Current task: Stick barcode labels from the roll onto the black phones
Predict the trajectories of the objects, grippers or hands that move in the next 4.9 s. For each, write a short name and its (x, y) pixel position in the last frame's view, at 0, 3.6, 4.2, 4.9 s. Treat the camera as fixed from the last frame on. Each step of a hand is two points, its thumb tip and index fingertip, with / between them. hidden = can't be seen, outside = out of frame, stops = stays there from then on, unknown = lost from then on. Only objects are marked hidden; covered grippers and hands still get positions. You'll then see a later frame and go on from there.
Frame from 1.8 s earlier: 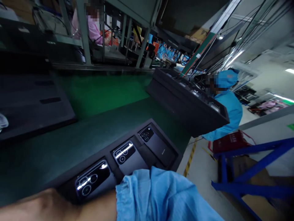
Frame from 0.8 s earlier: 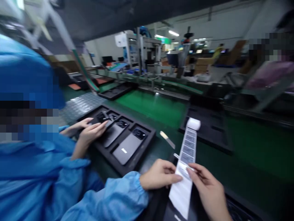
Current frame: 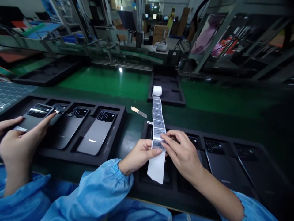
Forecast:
white roll of barcode labels with trailing strip: (158, 126) (158, 123) (145, 119) (145, 118)
silver barcode label: (158, 143) (183, 146) (150, 135) (166, 149)
silver barcode label: (159, 133) (153, 131) (142, 128) (142, 128)
left hand: (163, 151)/(165, 150) (155, 134)/(154, 138) (143, 128)/(144, 128) (142, 129)/(144, 127)
right hand: (166, 142)/(160, 136) (201, 148)/(189, 150) (157, 174)/(155, 136) (171, 146)/(170, 145)

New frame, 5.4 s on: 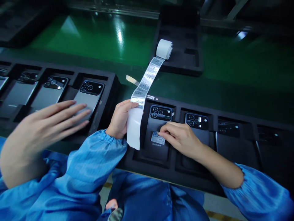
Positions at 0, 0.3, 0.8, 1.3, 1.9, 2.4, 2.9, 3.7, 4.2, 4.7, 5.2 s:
left hand: (80, 120)/(88, 102) (97, 115)/(102, 110) (140, 104)/(142, 103) (140, 104)/(142, 102) (140, 105)/(142, 103) (140, 104)/(142, 103) (140, 104)/(142, 102) (139, 104)/(142, 102) (139, 105)/(142, 103) stops
right hand: (160, 132)/(161, 136) (160, 133)/(161, 136) (160, 133)/(162, 137) (159, 133)/(162, 137) (160, 133)/(162, 137) (160, 133)/(161, 137) (160, 134)/(161, 137) (154, 142)/(162, 132) (158, 126)/(159, 121) (151, 127)/(152, 110) (154, 125)/(152, 111)

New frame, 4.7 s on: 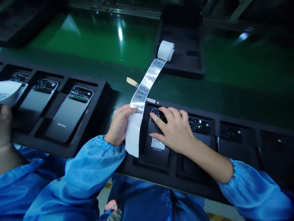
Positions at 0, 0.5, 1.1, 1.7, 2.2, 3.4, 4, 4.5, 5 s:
left hand: (139, 109)/(142, 107) (139, 109)/(141, 107) (138, 109)/(139, 107) (138, 109)/(138, 110) (138, 108)/(137, 111) (139, 108)/(141, 108) (139, 108)/(141, 107) stops
right hand: (151, 131)/(153, 114) (154, 129)/(153, 115) (162, 128)/(155, 123) (158, 122)/(153, 115) (151, 135)/(154, 115) (167, 150)/(158, 145) stops

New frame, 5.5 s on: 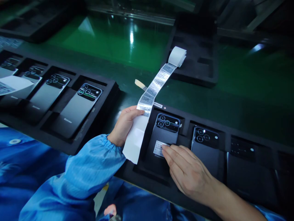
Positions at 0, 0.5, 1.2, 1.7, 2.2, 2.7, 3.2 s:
right hand: (173, 162)/(162, 153) (173, 162)/(163, 153) (172, 162)/(163, 155) (172, 162)/(164, 158) (173, 160)/(165, 155) (172, 160)/(163, 154) (178, 157)/(170, 156)

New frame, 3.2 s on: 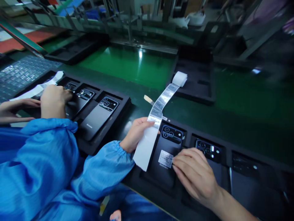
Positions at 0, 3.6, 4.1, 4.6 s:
white roll of barcode labels with trailing strip: (158, 110) (156, 110) (152, 105) (156, 114)
left hand: (156, 121)/(157, 127) (156, 133)/(159, 137) (158, 124)/(159, 131) (157, 125)/(157, 131)

